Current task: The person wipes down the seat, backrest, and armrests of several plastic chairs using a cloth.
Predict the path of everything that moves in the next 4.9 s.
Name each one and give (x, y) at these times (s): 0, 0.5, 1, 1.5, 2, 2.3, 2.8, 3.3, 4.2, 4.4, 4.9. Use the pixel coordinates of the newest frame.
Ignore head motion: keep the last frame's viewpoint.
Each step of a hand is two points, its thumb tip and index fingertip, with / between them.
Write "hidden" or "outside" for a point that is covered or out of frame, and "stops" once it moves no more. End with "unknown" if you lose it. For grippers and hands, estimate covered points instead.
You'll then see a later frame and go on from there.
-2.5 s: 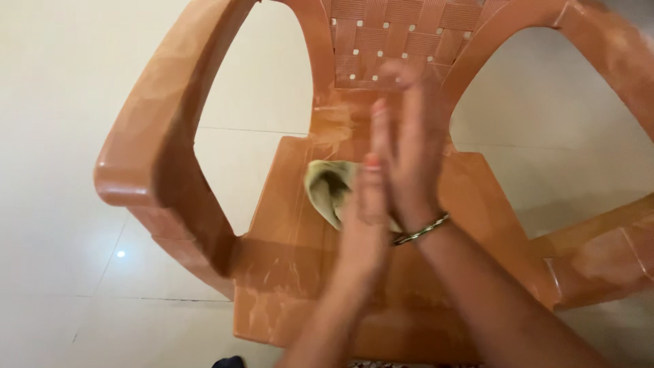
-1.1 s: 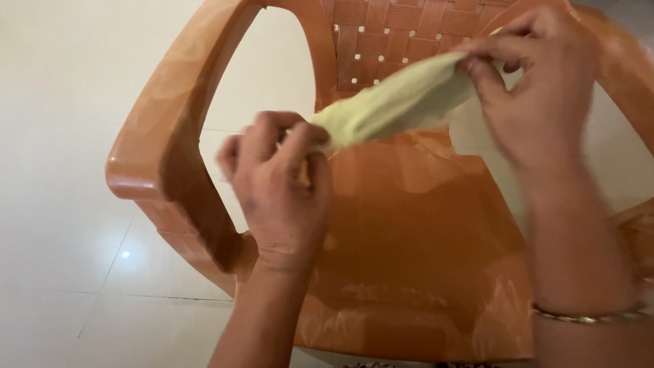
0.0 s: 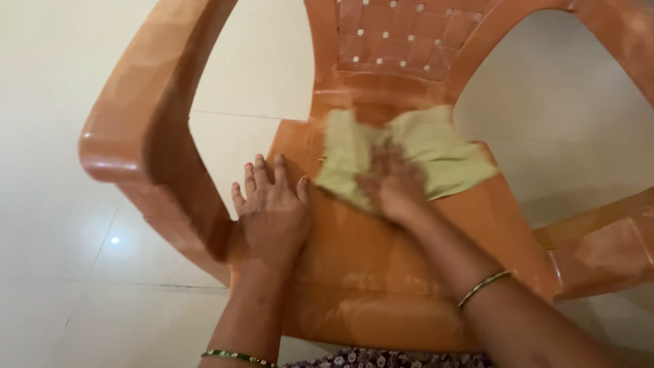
yellow-green cloth: (404, 155) (354, 106) (371, 153) (415, 117) (335, 117) (391, 105) (380, 116) (357, 164) (459, 211) (472, 227) (419, 175)
left hand: (302, 179)/(274, 155) (297, 174)/(274, 158) (295, 174)/(271, 155) (293, 173)/(269, 153) (296, 174)/(274, 154) (296, 173)/(273, 153) (297, 178)/(277, 156) (309, 196)/(291, 166) (298, 204)/(288, 174) (299, 205)/(289, 175) (297, 200)/(282, 175)
right hand: (360, 179)/(375, 150) (401, 114)/(389, 69) (343, 175)/(360, 138) (388, 130)/(418, 99) (321, 127)/(328, 108) (363, 108)/(393, 88) (364, 125)/(371, 98) (342, 178)/(343, 152) (427, 221)/(425, 195) (448, 238)/(440, 212) (377, 189)/(394, 164)

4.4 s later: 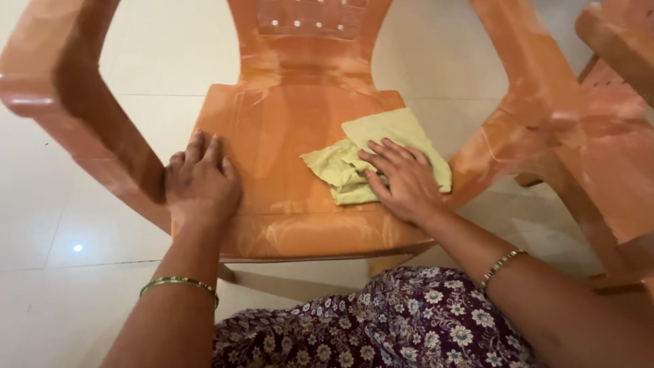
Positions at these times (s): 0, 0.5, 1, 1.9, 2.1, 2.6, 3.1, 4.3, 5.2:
yellow-green cloth: (378, 155) (337, 122) (303, 142) (321, 130) (258, 140) (369, 141) (320, 177) (425, 135) (434, 140)
left hand: (225, 161)/(214, 135) (223, 156)/(207, 136) (216, 150)/(205, 136) (219, 145)/(192, 124) (216, 142)/(193, 120) (243, 178)/(218, 145) (223, 159)/(206, 138) (284, 216)/(238, 153) (289, 210)/(245, 148)
right hand: (369, 175)/(363, 156) (306, 144)/(322, 121) (268, 147)/(290, 120) (288, 136)/(315, 114) (225, 152)/(235, 126) (347, 151)/(346, 131) (289, 186)/(297, 158) (416, 141)/(432, 124) (434, 141)/(450, 154)

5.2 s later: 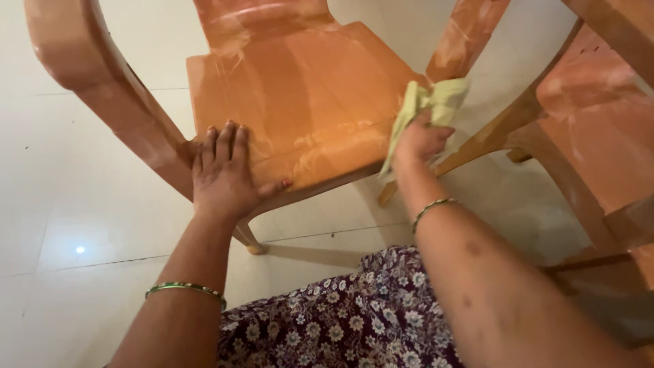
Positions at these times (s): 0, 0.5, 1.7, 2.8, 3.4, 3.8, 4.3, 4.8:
yellow-green cloth: (427, 112) (394, 131) (329, 138) (364, 117) (351, 139) (336, 170) (305, 192) (358, 178)
left hand: (290, 184)/(242, 126) (288, 182)/(239, 126) (275, 145)/(243, 124) (271, 171)/(242, 134) (265, 182)/(243, 149) (273, 176)/(252, 145) (268, 181)/(251, 146) (257, 190)/(246, 142)
right hand: (427, 113)/(443, 126) (399, 127)/(405, 130) (267, 170)/(295, 128) (354, 136)/(350, 129) (372, 131)/(364, 117) (352, 176)/(358, 158) (310, 172)/(295, 181) (372, 114)/(350, 117)

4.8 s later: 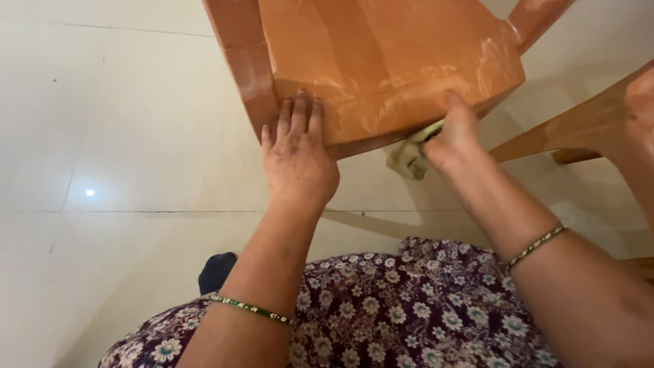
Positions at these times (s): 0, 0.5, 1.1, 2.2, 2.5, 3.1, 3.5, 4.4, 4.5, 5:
yellow-green cloth: (412, 153) (442, 141) (475, 130) (425, 140) (420, 142) (377, 137) (339, 122) (416, 115) (421, 117) (365, 114)
left hand: (316, 151)/(311, 96) (324, 154)/(313, 98) (330, 159)/(315, 98) (328, 164)/(315, 103) (382, 150)/(349, 104) (357, 112)/(356, 145) (318, 99)/(331, 104) (321, 103)/(334, 103) (329, 101)/(343, 119) (313, 108)/(304, 77)
right hand: (443, 85)/(414, 86) (490, 67)/(458, 70) (482, 87)/(495, 70) (444, 87)/(472, 80) (399, 120)/(411, 117) (413, 67)/(439, 59) (376, 118)/(372, 122) (466, 37)/(454, 31) (484, 50)/(464, 57) (379, 108)/(402, 56)

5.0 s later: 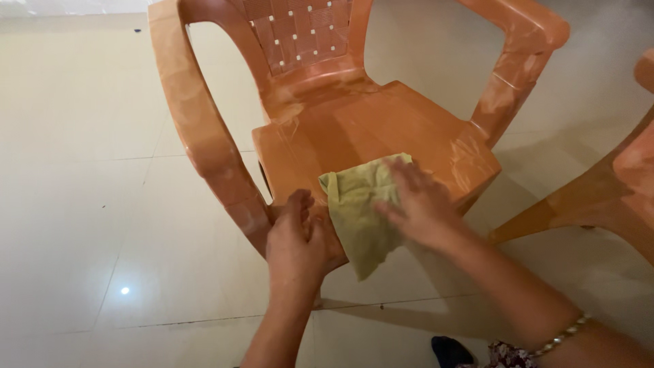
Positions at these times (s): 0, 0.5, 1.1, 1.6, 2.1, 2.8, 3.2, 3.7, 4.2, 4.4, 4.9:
yellow-green cloth: (363, 210) (370, 197) (340, 210) (330, 191) (424, 175) (314, 230) (331, 216) (458, 157) (469, 154) (493, 156) (500, 174)
left hand: (313, 219)/(304, 193) (292, 226)/(286, 232) (283, 218)/(279, 225) (310, 216)/(278, 192) (300, 212)/(272, 191) (279, 194)/(254, 181) (286, 196)/(261, 181) (317, 224)/(292, 199) (322, 241)/(296, 201) (323, 243)/(297, 201) (321, 232)/(278, 201)
right hand: (373, 205)/(388, 157) (329, 191)/(335, 162) (296, 239)/(286, 204) (303, 205)/(301, 180) (407, 170)/(409, 147) (252, 280)/(246, 269) (302, 265)/(288, 258) (456, 176)/(452, 147) (458, 166)/(471, 141) (495, 156)/(506, 149) (506, 169)/(491, 168)

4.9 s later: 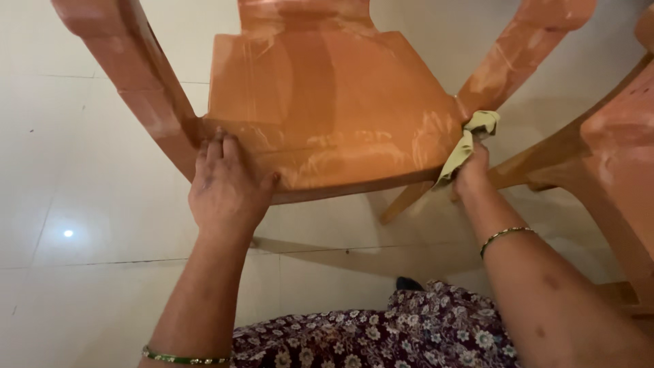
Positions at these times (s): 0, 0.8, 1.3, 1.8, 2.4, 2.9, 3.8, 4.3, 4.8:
yellow-green cloth: (467, 143) (344, 158) (428, 158) (418, 169) (436, 154) (416, 159) (396, 168) (312, 193) (323, 191)
left hand: (276, 179)/(228, 137) (274, 179)/(230, 138) (272, 182)/(232, 140) (273, 185)/(240, 136) (277, 190)/(250, 136) (280, 189)/(255, 136) (282, 190)/(257, 137) (284, 195)/(258, 136) (278, 190)/(257, 134)
right hand: (474, 139)/(459, 137) (329, 184)/(324, 154) (432, 168)/(437, 153) (429, 162)/(436, 150) (433, 140)/(431, 131) (427, 141)/(429, 133) (385, 161)/(384, 148) (293, 193)/(281, 194) (315, 189)/(308, 183)

